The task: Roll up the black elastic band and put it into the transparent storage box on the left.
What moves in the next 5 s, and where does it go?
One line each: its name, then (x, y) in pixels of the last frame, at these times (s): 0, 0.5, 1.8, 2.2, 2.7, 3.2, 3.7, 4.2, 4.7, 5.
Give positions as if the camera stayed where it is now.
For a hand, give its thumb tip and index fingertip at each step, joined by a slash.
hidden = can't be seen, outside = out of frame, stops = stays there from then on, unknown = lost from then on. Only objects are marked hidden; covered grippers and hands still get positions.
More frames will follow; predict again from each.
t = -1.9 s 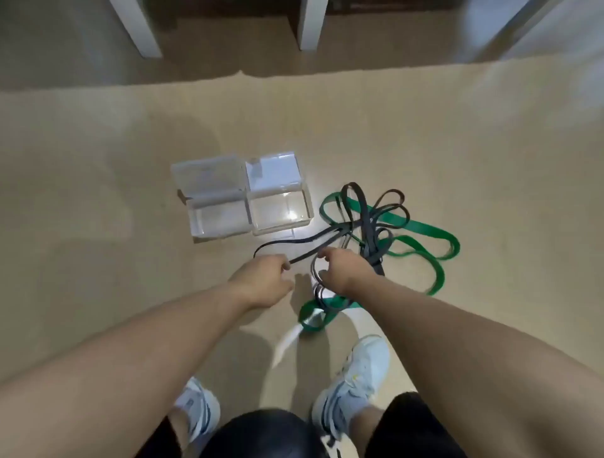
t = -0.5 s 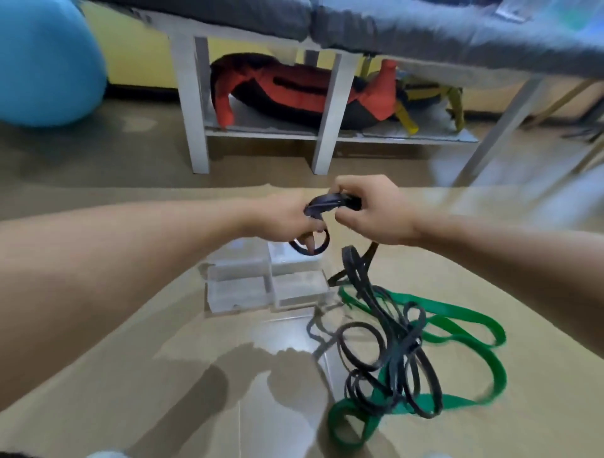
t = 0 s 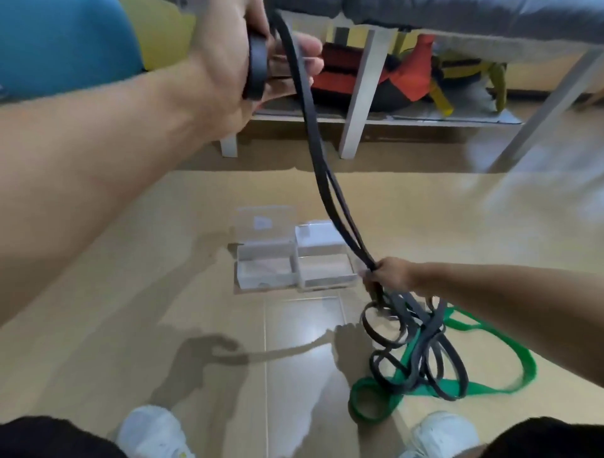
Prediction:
black elastic band: (326, 184) (386, 177) (332, 273) (365, 308) (334, 313) (319, 274) (312, 300) (310, 293) (308, 292) (309, 288)
black elastic band: (420, 345) (408, 285) (427, 307) stops
left hand: (272, 39)/(305, 57) (288, 210)/(279, 229) (206, 236)/(193, 249) (287, 270)/(261, 282) (312, 263)/(296, 284) (293, 258)/(296, 270) (305, 264)/(311, 267) (301, 260)/(298, 252) (305, 259)/(303, 253) (306, 254)/(305, 250)
right hand: (355, 274)/(365, 291) (497, 62)/(490, 89) (471, 260)/(470, 258) (467, 287)/(467, 262) (313, 301)/(297, 276) (323, 289)/(331, 287) (305, 282)/(309, 270) (306, 274)/(307, 261) (302, 276)/(307, 268) (311, 263)/(311, 255)

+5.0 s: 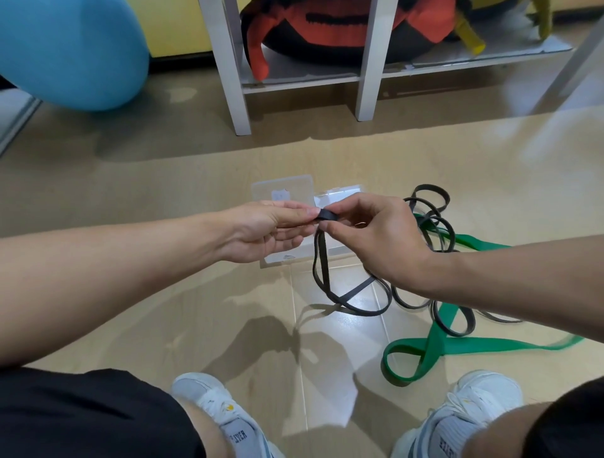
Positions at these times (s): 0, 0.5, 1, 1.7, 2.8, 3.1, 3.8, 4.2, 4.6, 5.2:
black elastic band: (326, 250) (337, 253) (340, 252) (333, 232) (335, 239) (332, 238) (327, 222) (329, 240) (326, 226) (324, 232)
left hand: (319, 215)/(318, 212) (335, 220)/(335, 223) (324, 219)/(337, 228) (321, 221)/(318, 213) (313, 232)/(313, 222) (318, 241)/(315, 228) (319, 238)/(311, 221) (324, 247)/(322, 236) (317, 239)/(313, 230) (320, 250)/(317, 236)
right hand: (326, 225)/(326, 217) (326, 226)/(319, 211) (330, 225)/(327, 215) (326, 218)/(336, 211) (326, 233)/(338, 222) (326, 235)/(328, 226) (326, 227)/(323, 210) (338, 236)/(314, 223) (330, 229)/(343, 220) (330, 240)/(335, 225)

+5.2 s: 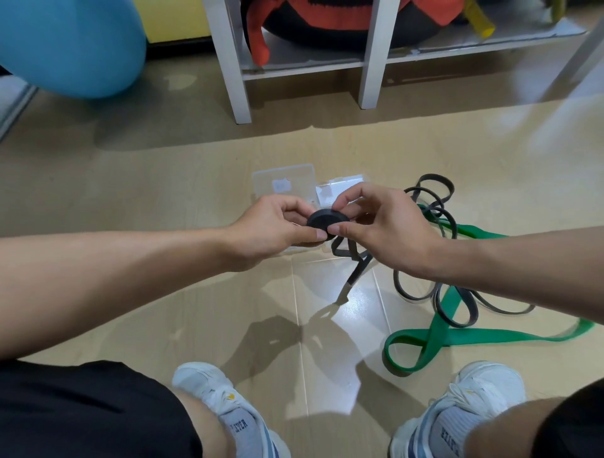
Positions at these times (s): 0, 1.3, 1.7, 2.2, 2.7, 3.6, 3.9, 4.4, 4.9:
black elastic band: (327, 221) (327, 234) (328, 229) (330, 230) (331, 231) (329, 246) (327, 260) (319, 253) (334, 216)
left hand: (322, 239)/(319, 225) (328, 243)/(317, 233) (318, 233)/(311, 225) (318, 231)/(311, 224) (318, 229)/(315, 224) (326, 244)/(317, 239) (328, 256)/(329, 251) (323, 248)/(328, 245) (327, 216)/(333, 204)
right hand: (332, 228)/(337, 213) (334, 239)/(335, 227) (339, 233)/(347, 216) (339, 233)/(348, 219) (340, 234)/(349, 217) (336, 244)/(342, 230) (335, 258)/(339, 242) (344, 245)/(348, 239) (358, 248)/(360, 237)

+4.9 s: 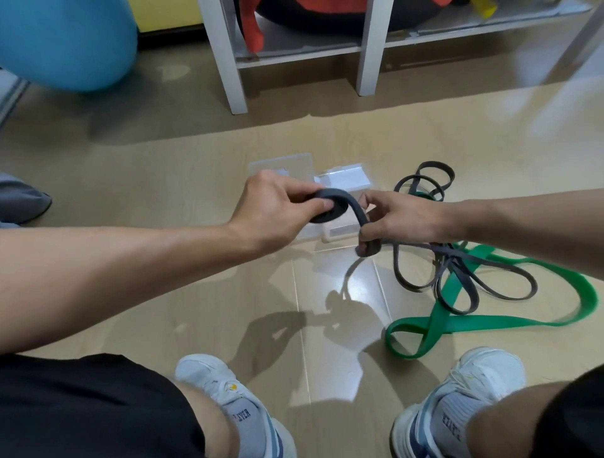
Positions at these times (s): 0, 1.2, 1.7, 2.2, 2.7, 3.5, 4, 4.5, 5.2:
black elastic band: (332, 205) (309, 218) (326, 232) (328, 226) (329, 238) (333, 229) (331, 239) (334, 248) (338, 252)
left hand: (325, 205)/(331, 193) (308, 212)/(314, 206) (321, 227)/(327, 220) (320, 225)/(322, 222) (324, 247)/(318, 240) (326, 234)/(313, 230) (325, 243)/(316, 235) (330, 242)/(324, 238) (339, 258)/(331, 243)
right hand: (357, 236)/(358, 226) (394, 252)/(384, 217) (341, 238)/(336, 223) (343, 233)/(354, 218) (336, 240)/(344, 222) (345, 233)/(349, 211) (341, 239)/(334, 206) (341, 240)/(338, 227) (345, 249)/(336, 233)

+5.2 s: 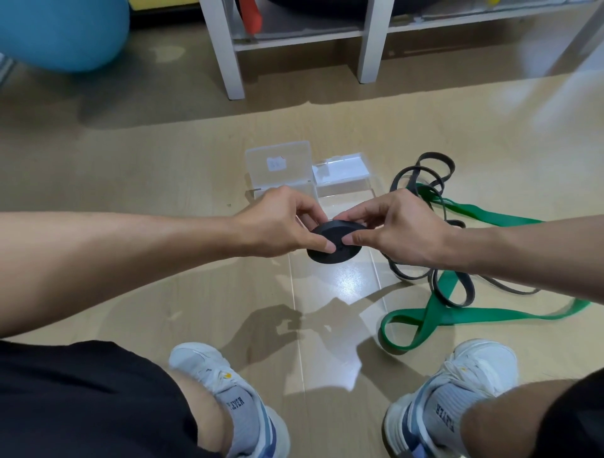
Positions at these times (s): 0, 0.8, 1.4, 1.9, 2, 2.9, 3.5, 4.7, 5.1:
black elastic band: (336, 242) (334, 248) (332, 247) (335, 245) (335, 248) (328, 239) (328, 238) (321, 236) (324, 251)
left hand: (336, 248)/(329, 233) (337, 240)/(329, 233) (333, 240)/(327, 233) (339, 248)/(332, 233) (337, 247)/(332, 242) (318, 246)/(314, 237) (315, 238)/(311, 232) (322, 239)/(313, 236) (334, 248)/(329, 239)
right hand: (343, 239)/(334, 222) (340, 240)/(338, 228) (337, 238)/(333, 222) (339, 238)/(341, 226) (337, 240)/(334, 227) (346, 241)/(348, 231) (348, 243)/(357, 224) (345, 248)/(356, 227) (339, 245)/(335, 231)

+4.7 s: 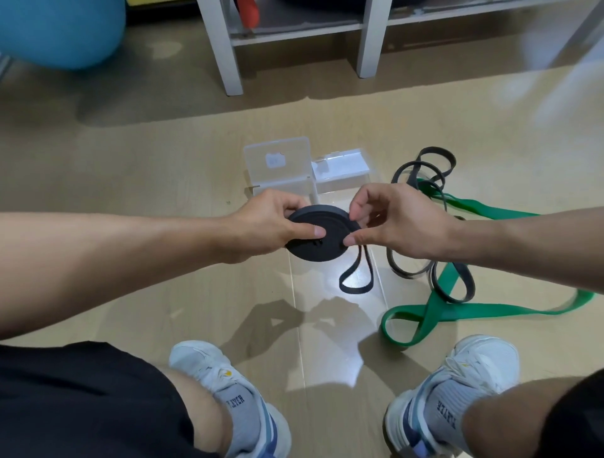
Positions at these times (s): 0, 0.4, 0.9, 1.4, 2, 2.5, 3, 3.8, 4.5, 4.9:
black elastic band: (320, 233) (323, 248) (326, 257) (315, 245) (322, 238) (335, 244) (335, 260) (340, 249) (344, 250) (337, 253)
left hand: (321, 236)/(312, 233) (333, 245)/(328, 235) (336, 250)/(331, 243) (324, 235)/(321, 227) (323, 233)/(320, 221) (326, 243)/(320, 243) (340, 248)/(330, 248) (332, 232)/(335, 242) (344, 239)/(341, 240) (330, 243)/(327, 242)
right hand: (344, 244)/(355, 223) (338, 242)/(334, 227) (331, 247)/(330, 227) (348, 234)/(350, 218) (340, 234)/(350, 223) (345, 239)/(341, 219) (341, 244)/(339, 227) (348, 223)/(345, 208) (348, 228)/(334, 206) (352, 221)/(341, 206)

